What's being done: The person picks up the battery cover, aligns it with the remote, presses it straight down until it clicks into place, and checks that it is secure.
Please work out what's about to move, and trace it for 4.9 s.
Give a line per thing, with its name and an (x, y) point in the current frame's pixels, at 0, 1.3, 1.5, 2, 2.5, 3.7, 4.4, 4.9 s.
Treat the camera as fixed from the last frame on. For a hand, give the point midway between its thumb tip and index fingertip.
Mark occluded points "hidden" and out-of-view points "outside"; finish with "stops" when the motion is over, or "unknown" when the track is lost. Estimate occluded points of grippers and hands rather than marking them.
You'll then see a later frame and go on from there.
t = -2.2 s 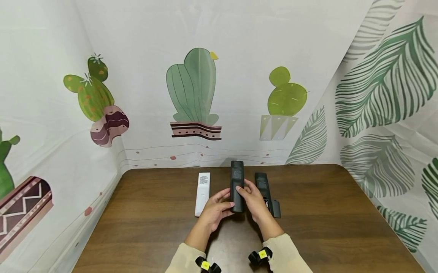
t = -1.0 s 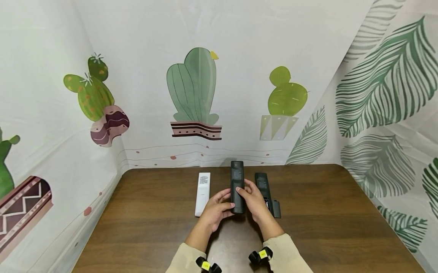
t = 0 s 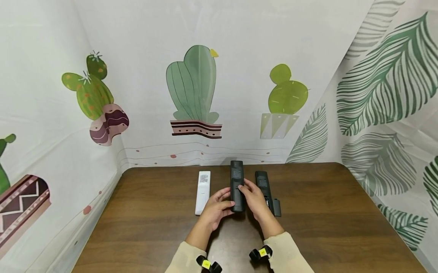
right hand: (243, 183) (241, 188) (241, 189) (240, 191) (239, 193) (239, 194) (241, 185) (247, 178)

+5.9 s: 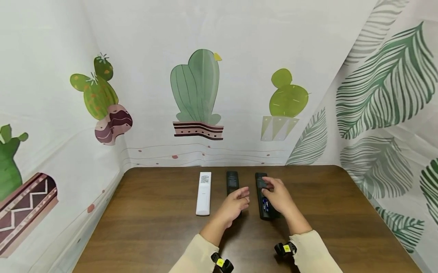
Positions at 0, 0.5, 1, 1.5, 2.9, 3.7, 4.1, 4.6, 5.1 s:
left hand: (250, 195) (255, 199) (257, 203) (262, 205) (264, 206) (268, 206) (269, 207) (266, 204) (260, 200)
right hand: (265, 184) (270, 190) (274, 198) (277, 201) (276, 203) (276, 204) (277, 205) (276, 202) (270, 199)

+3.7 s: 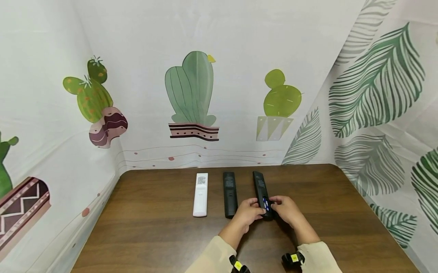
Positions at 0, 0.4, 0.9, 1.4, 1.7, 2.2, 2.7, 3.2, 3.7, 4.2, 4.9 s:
black remote control: (261, 195) (262, 194) (261, 192) (255, 188) (250, 185) (241, 183) (233, 182) (229, 183) stops
black battery cover: (273, 207) (273, 207) (273, 206) (269, 204) (263, 201) (255, 198) (247, 194) (237, 191) (230, 191) stops
left hand: (264, 206) (266, 207) (263, 203) (256, 200) (251, 197) (241, 194) (232, 193) (228, 193) stops
right hand: (273, 204) (273, 204) (272, 201) (267, 198) (262, 195) (256, 191) (249, 187) (239, 184) (232, 184) stops

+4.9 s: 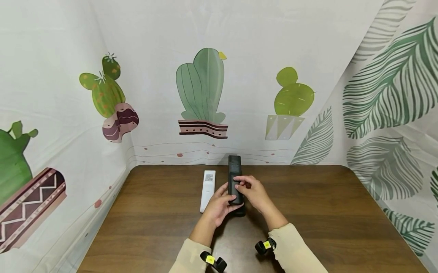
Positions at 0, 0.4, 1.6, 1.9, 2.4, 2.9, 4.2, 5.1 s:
black remote control: (235, 180) (236, 181) (237, 181) (237, 181) (237, 180) (237, 180) (241, 181) (252, 183)
left hand: (235, 189) (235, 189) (237, 190) (237, 190) (237, 190) (237, 190) (241, 193) (247, 196)
right hand: (237, 183) (242, 177) (240, 179) (239, 179) (239, 179) (239, 179) (246, 179) (256, 181)

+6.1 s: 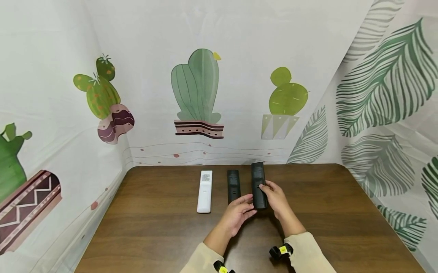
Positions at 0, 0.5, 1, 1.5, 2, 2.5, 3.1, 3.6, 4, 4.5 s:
black remote control: (259, 186) (261, 189) (263, 190) stops
left hand: (255, 201) (259, 204) (261, 205) (263, 206) (264, 209) (266, 209) (267, 211) stops
right hand: (264, 184) (267, 186) (268, 188) (268, 189) (269, 190) stops

